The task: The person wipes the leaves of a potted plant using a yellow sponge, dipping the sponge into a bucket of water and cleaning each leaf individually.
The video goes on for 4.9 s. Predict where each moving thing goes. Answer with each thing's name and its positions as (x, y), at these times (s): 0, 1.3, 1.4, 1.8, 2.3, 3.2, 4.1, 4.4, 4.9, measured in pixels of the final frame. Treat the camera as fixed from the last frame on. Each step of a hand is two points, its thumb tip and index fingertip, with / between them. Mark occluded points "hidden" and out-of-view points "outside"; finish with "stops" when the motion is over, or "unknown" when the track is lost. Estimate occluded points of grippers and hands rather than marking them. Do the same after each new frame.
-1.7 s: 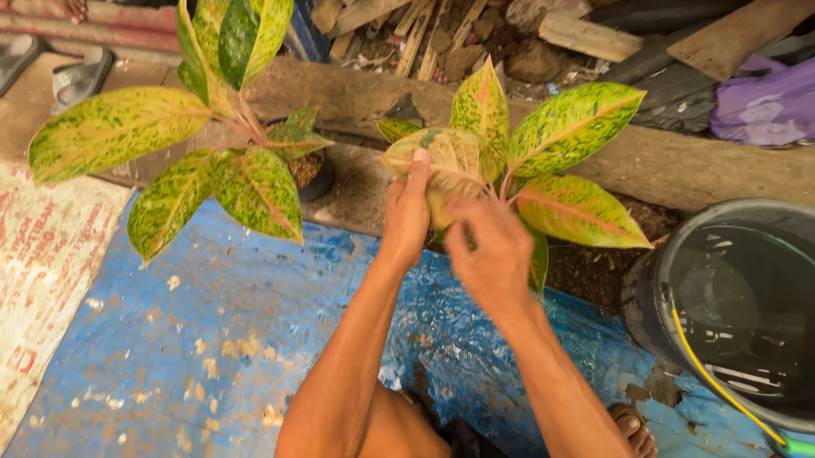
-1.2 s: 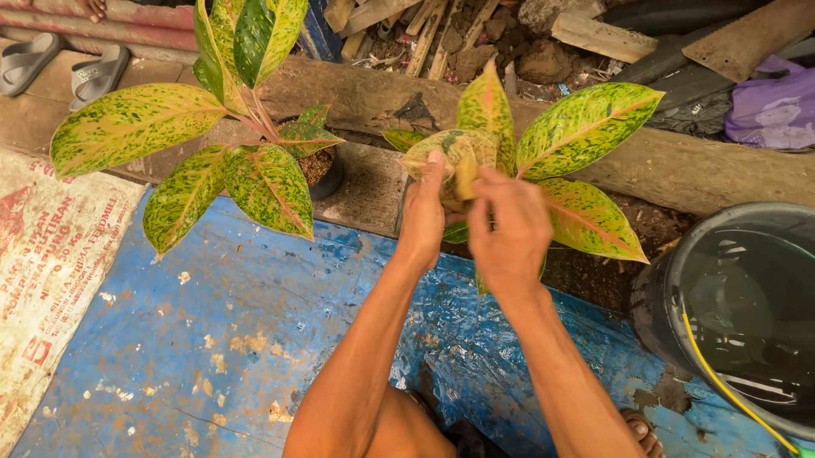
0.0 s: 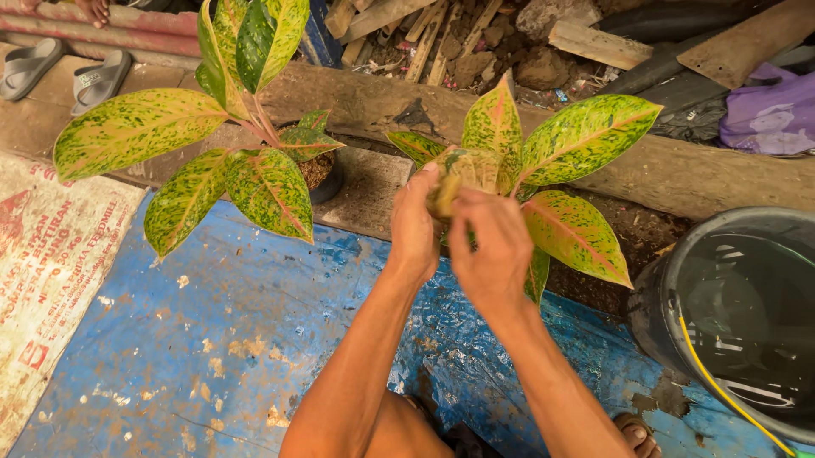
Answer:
yellow sponge: (447, 195) (471, 184) (476, 183) (476, 180) (488, 190) hidden (491, 210) (469, 222) (476, 216)
left hand: (429, 162)/(458, 161) (453, 195)/(459, 141) (470, 219)/(459, 138) (465, 223)/(466, 146) (464, 227)/(465, 142) (441, 247)/(430, 204) (436, 208)/(489, 199) (437, 207)/(494, 197) (437, 207)/(488, 193)
right hand: (460, 212)/(459, 204) (473, 202)/(476, 194) (487, 196)/(489, 187) (485, 187)/(491, 176) (505, 199)/(509, 188) unknown

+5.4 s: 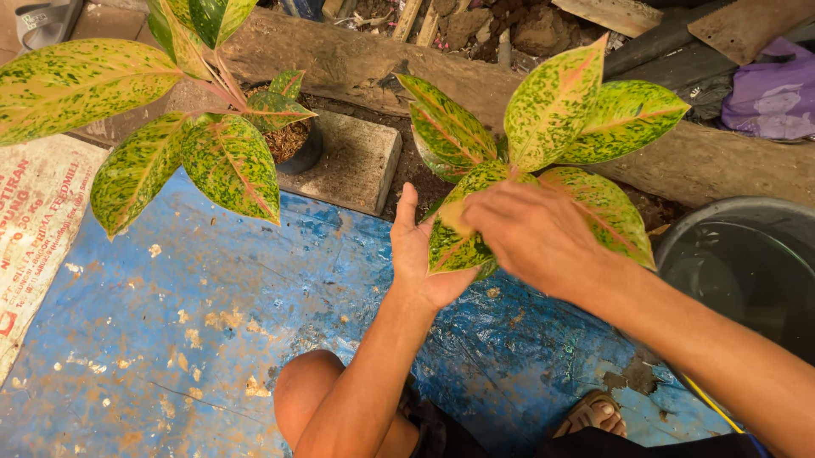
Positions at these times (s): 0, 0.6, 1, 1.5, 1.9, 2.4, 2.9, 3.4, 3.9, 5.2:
yellow sponge: (457, 216) (445, 261) (578, 208) (744, 180) (774, 198) (755, 251) (742, 315) (668, 122) hidden hidden
left hand: (407, 186)/(483, 184) (397, 188)/(483, 185) (395, 216)/(423, 207) (494, 318)/(500, 291) (514, 217)/(508, 180) (490, 190)/(486, 168) (550, 302)/(562, 285) (512, 219)/(518, 149) (502, 213)/(519, 149) (428, 249)/(421, 199)
right hand: (490, 223)/(476, 219) (470, 283)/(460, 269) (618, 221)/(610, 198) (785, 179)/(784, 155) (808, 198)/(802, 167) (753, 239)/(736, 223) (737, 300)/(716, 298) (655, 162)/(653, 94) (527, 128)/(542, 111) (653, 322)/(650, 294)

